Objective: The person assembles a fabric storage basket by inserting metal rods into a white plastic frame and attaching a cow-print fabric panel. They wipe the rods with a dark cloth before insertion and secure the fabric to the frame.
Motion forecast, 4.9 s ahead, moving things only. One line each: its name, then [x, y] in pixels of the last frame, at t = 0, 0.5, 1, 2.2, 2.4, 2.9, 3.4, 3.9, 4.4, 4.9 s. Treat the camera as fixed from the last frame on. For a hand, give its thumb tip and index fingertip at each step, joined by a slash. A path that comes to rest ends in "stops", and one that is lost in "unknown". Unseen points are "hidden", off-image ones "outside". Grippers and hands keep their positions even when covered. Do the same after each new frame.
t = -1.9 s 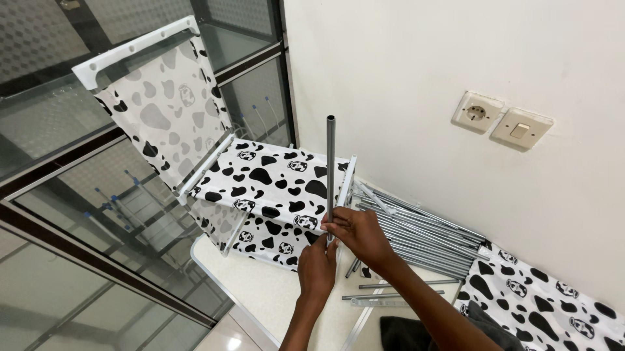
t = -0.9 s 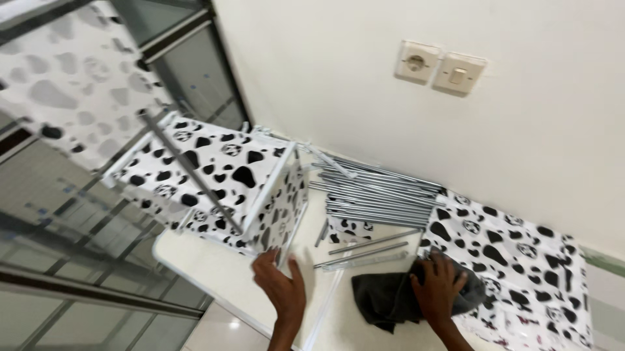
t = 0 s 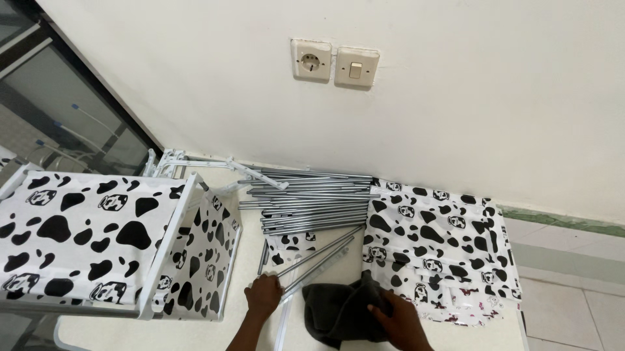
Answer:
dark gray cloth: [347, 310] [340, 310] [333, 312] outside outside outside [327, 337] [345, 291] [345, 284] [295, 336]
silver metal rod: [314, 267] [315, 258] [284, 235] [339, 273] [321, 268] [310, 274] [303, 270] [280, 247] [301, 246] [316, 264]
left hand: [280, 288]/[276, 287] [278, 283]/[281, 279] [267, 304]/[275, 307] [268, 331]/[266, 333] [256, 332]/[251, 340] [242, 331]/[240, 340] [237, 332]/[229, 348] [241, 328]/[239, 325] [236, 316]/[238, 298] [250, 328]/[256, 310]
right hand: [371, 308]/[378, 291] [368, 313]/[373, 289] [365, 305]/[373, 292] [279, 319]/[272, 308] [288, 320]/[281, 291] [329, 273]/[317, 262] [359, 251]/[347, 238] [333, 282]/[337, 248] [367, 230]/[362, 228] [316, 266]/[314, 246]

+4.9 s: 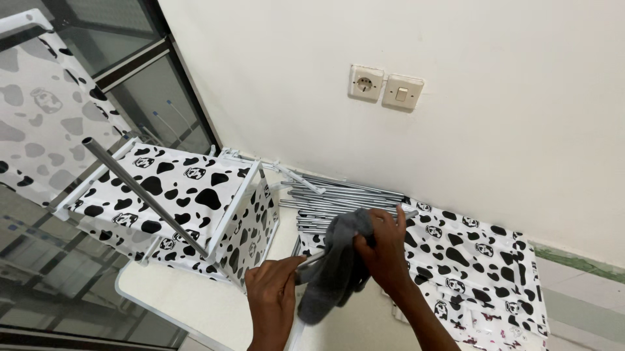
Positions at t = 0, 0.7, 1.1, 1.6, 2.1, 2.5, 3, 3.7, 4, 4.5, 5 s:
dark gray cloth: [337, 261] [343, 250] [364, 253] [370, 251] [379, 233] [378, 247] [376, 253] [381, 239] [390, 251] [357, 237] [343, 247]
silver metal rod: [350, 241] [358, 243] [349, 244] [365, 241] [382, 225] [364, 241] [394, 239] [365, 241] [343, 236] [347, 224] [356, 205]
left hand: [295, 272]/[301, 259] [296, 265]/[290, 259] [290, 264]/[283, 255] [296, 268]/[301, 252] [302, 262]/[302, 265] [293, 275]/[296, 266] [273, 265]/[278, 287] [301, 273]/[305, 265] [276, 267]/[280, 258] [296, 247]/[304, 237] [302, 231]/[304, 228]
right hand: [352, 237]/[352, 220] [323, 259]/[321, 228] [333, 255]/[326, 233] [340, 256]/[326, 241] [350, 249]/[338, 235] [360, 241]/[350, 225] [378, 242]/[376, 229] [375, 238]/[363, 219] [419, 218]/[406, 196] [339, 236]/[323, 214] [339, 229]/[319, 213]

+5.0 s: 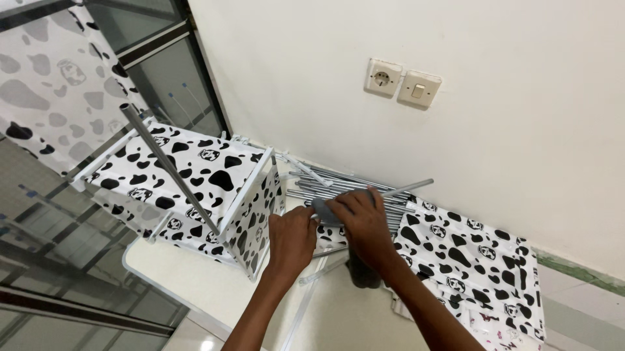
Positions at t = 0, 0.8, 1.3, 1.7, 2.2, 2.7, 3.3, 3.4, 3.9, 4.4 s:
dark gray cloth: [353, 239] [337, 235] [339, 239] [377, 249] [334, 241] stops
silver metal rod: [369, 199] [356, 203] [333, 202] [294, 162] [305, 102] [284, 74] [265, 76] stops
left hand: [313, 220]/[315, 217] [316, 203]/[315, 204] [295, 205]/[295, 201] [263, 196]/[262, 191] [292, 211]/[271, 178] [225, 162]/[225, 155] [260, 172]/[253, 152] stops
right hand: [350, 221]/[331, 204] [340, 218]/[326, 191] [348, 214]/[336, 189] [419, 216]/[419, 206] [283, 135]/[288, 147] [270, 118]/[281, 128] [267, 129]/[277, 133] [262, 123]/[269, 120] [268, 124]/[273, 126] [264, 124]/[269, 127]

